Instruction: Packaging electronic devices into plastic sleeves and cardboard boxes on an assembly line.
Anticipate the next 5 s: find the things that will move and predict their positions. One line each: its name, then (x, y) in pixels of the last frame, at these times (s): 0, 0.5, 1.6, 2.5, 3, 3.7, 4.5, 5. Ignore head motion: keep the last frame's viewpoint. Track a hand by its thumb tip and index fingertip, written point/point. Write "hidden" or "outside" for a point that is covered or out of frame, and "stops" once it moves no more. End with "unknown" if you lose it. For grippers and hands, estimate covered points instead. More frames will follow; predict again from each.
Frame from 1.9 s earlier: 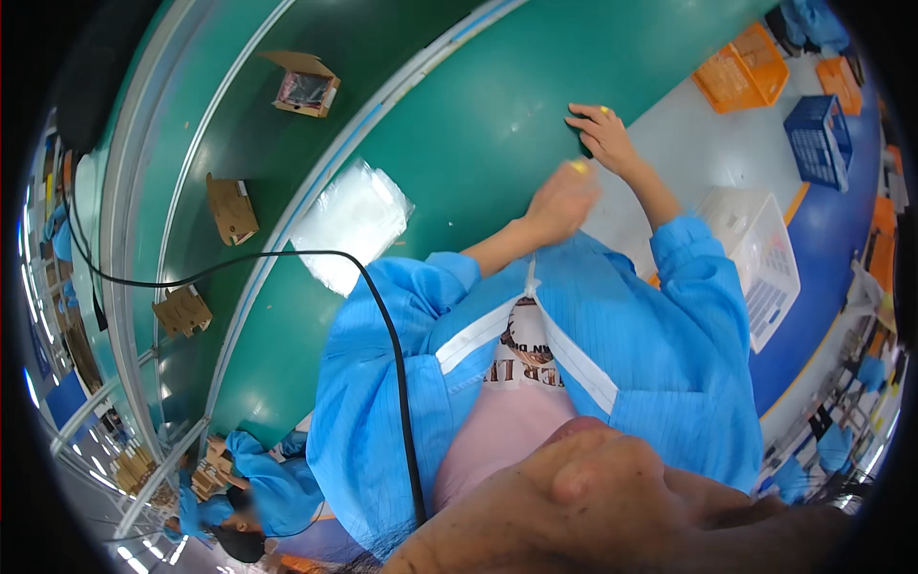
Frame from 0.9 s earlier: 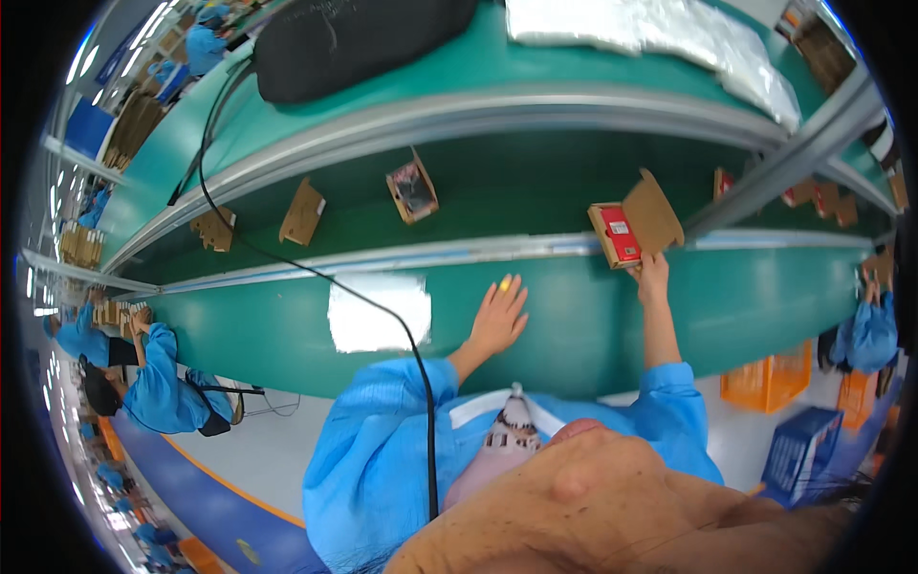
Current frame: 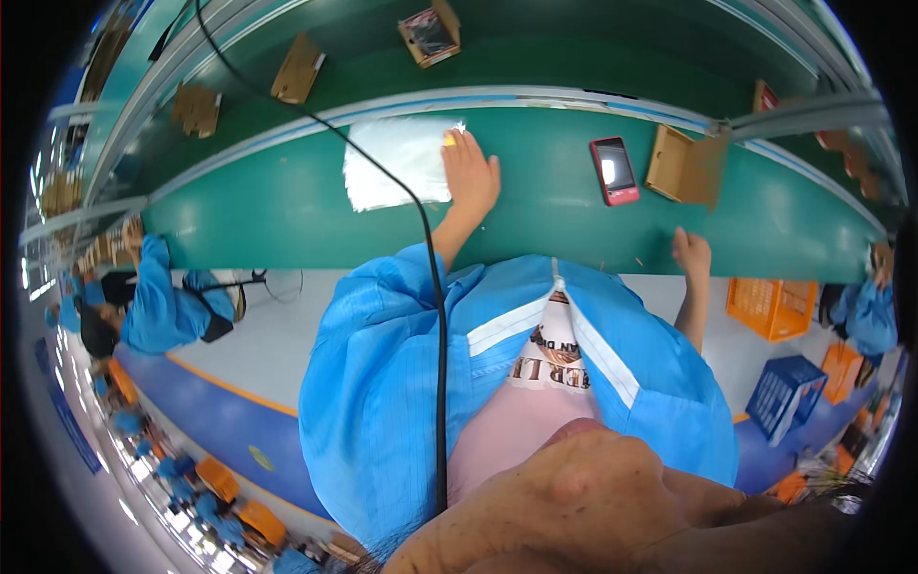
brown cardboard box: (684, 165) (684, 165) (684, 165) (684, 165) (658, 156) (592, 142) (516, 14) (516, 14)
red handheld device: (614, 171) (609, 172) (554, 176) (562, 162) (592, 104) (582, 142) (512, 16) (512, 16)
clear plastic sleeve: (448, 151) (522, 152) (524, 143) (569, 156) (603, 105) (586, 141) (512, 16) (512, 16)
brown cardboard box: (770, 98) (770, 98) (770, 98) (770, 98) (770, 98) (770, 98) (770, 98) (705, 73)
red handheld device: (767, 98) (767, 98) (767, 98) (767, 98) (767, 98) (767, 98) (767, 98) (697, 72)
left hand: (509, 164)/(492, 137) (560, 182)/(551, 155) (526, 161)/(528, 156) (537, 153)/(543, 158) (576, 119)/(571, 108) (561, 157)/(561, 132) (537, 162)/(539, 142) (537, 160)/(538, 142)
right hand: (677, 228)/(680, 244) (600, 161)/(620, 125) (562, 193)/(573, 197) (581, 204)/(579, 187) (668, 181)/(661, 200) (601, 172)/(603, 168) (679, 104)/(704, 106) (699, 86)/(700, 97)

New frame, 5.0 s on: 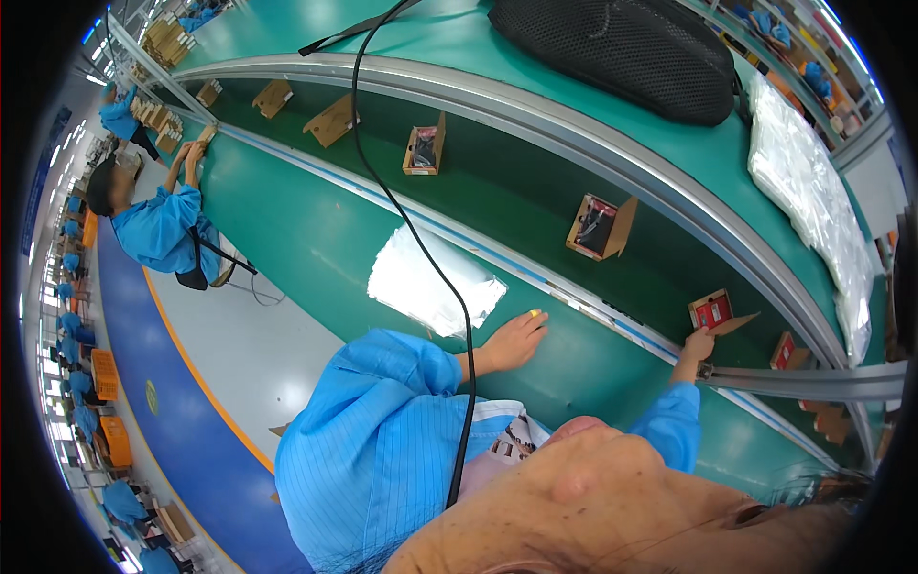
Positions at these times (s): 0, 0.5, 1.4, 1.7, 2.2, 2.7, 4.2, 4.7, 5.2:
brown cardboard box: (717, 313) (640, 369) (674, 411) (674, 411) (674, 411) (674, 411) (676, 403) (587, 351) (587, 351)
red handheld device: (710, 311) (672, 336) (606, 371) (606, 371) (595, 377) (542, 378) (593, 314) (578, 344) (579, 351)
clear plastic sleeve: hidden hidden (519, 328) (526, 331) (523, 327) (528, 326) (592, 317) (578, 341) (579, 352)
left hand: (535, 343)/(545, 328) (537, 345)/(547, 331) (536, 396)/(550, 366) (534, 377)/(536, 355) (527, 356)/(525, 353) (522, 340)/(521, 339) (574, 323)/(575, 313) (561, 350)/(556, 337) (562, 354)/(578, 333)
right hand: (707, 321)/(703, 330) (658, 385)/(662, 386) (615, 424)/(615, 432) (590, 361)/(628, 340) (614, 379)/(611, 381) (548, 393)/(561, 394) (664, 419)/(652, 424) (581, 375)/(585, 372) (583, 375)/(580, 376)

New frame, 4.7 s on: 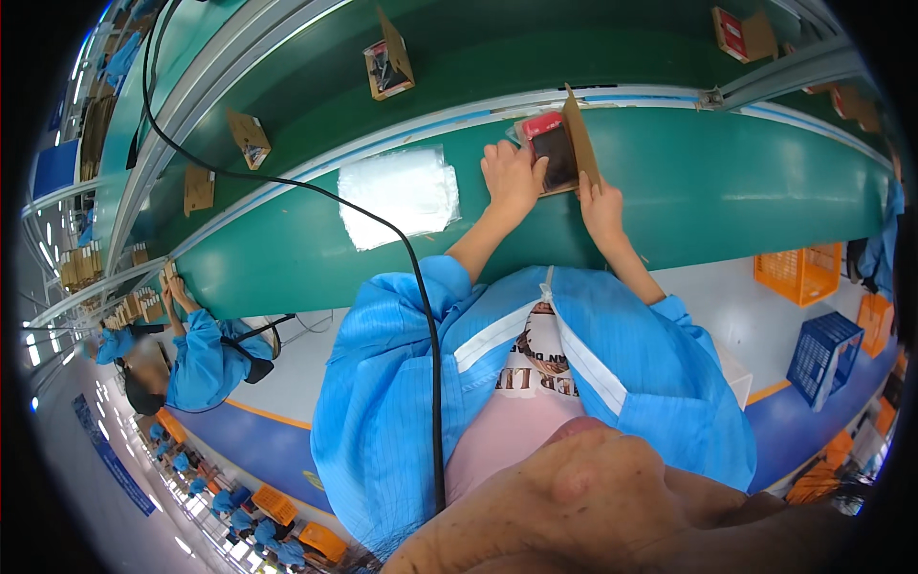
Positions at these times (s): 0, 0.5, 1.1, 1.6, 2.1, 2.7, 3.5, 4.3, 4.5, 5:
brown cardboard box: (562, 148) (559, 147) (390, 107) stops
red handheld device: (549, 148) (554, 154) (480, 40) stops
clear plastic sleeve: (545, 145) (554, 154) (480, 40) stops
brown cardboard box: (743, 34) (743, 34) (743, 34) (722, 41) (663, 69) (605, 146) (681, 155) stops
red handheld device: (730, 33) (730, 33) (730, 33) (706, 39) (650, 85) (574, 169) (567, 163) (552, 182) (562, 179) (539, 189)
left hand: (543, 164)/(529, 157) (546, 168)/(545, 138) (521, 149)/(510, 127) (527, 154)/(514, 131) (526, 154)/(513, 131) (517, 154)/(507, 131) (526, 190)/(518, 179) (508, 184)/(507, 182) (509, 187)/(510, 183) (510, 184)/(511, 175)
right hand: (582, 175)/(585, 170) (585, 174)/(584, 177) (585, 61)/(598, 50) (715, 47)/(735, 68) (684, 103)/(681, 100) (646, 174)/(644, 154) (565, 177)/(568, 129) (569, 197)/(572, 191) (578, 197)/(581, 192) (548, 204)/(557, 203)

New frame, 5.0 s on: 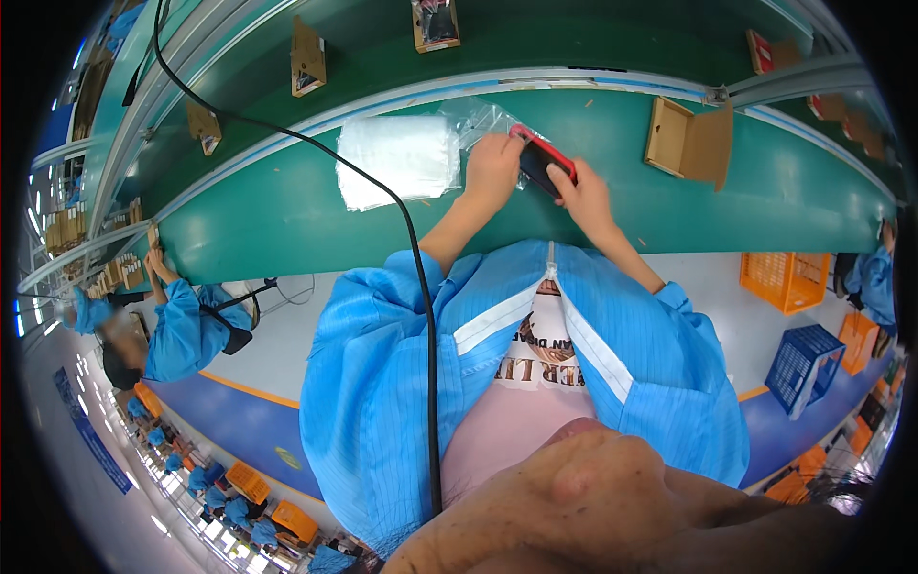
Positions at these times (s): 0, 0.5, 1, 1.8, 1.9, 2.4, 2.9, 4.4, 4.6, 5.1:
brown cardboard box: (687, 141) (687, 141) (687, 141) (627, 115) (628, 118) (622, 114) (514, 11) stops
red handheld device: (544, 161) (529, 128) (567, 99) (645, 135) (627, 123) (607, 118) (510, 13) stops
clear plastic sleeve: (498, 136) (525, 127) (567, 91) (655, 132) (637, 122) (611, 116) (510, 13) stops
brown cardboard box: (770, 53) (770, 53) (770, 53) (770, 53) (770, 53) (770, 53) (770, 53) (665, 86) (614, 111) (569, 163)
red handheld device: (760, 53) (760, 53) (760, 53) (760, 53) (760, 53) (760, 53) (760, 53) (645, 87) (604, 119) (577, 159)
left hand: (516, 152)/(518, 143) (555, 182)/(561, 172) (528, 126)/(515, 110) (598, 142)/(612, 124) (597, 144)/(596, 123) (583, 142)/(589, 111) (515, 159)/(510, 148) (516, 159)/(520, 150) (528, 151)/(527, 150) (527, 145)/(525, 143)
right hand: (553, 175)/(561, 176) (545, 136)/(537, 140) (577, 133)/(572, 121) (628, 149)/(625, 152) (624, 148)/(620, 150) (613, 149)/(614, 149) (616, 79)/(630, 74) (670, 117)/(659, 109) (622, 146)/(622, 130) (606, 182)/(607, 152)

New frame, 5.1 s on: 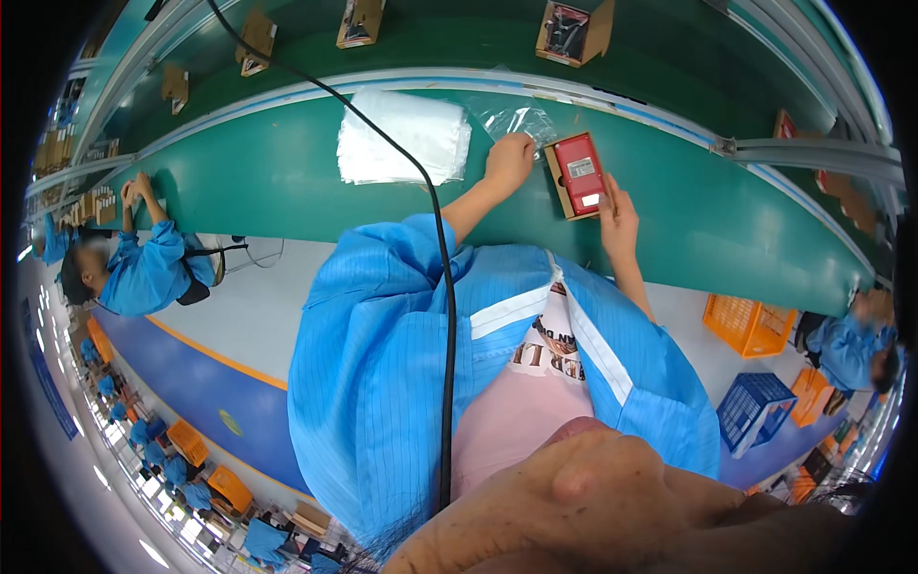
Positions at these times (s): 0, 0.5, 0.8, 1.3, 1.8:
brown cardboard box: (577, 177) (604, 168) (693, 180) (697, 187) (697, 187)
red handheld device: (579, 174) (617, 170) (636, 168) (632, 168) (600, 163)
right hand: (603, 202)/(610, 174) (632, 202)/(629, 177) (693, 206)/(683, 209) (624, 149)/(655, 130) (619, 181)/(627, 170)

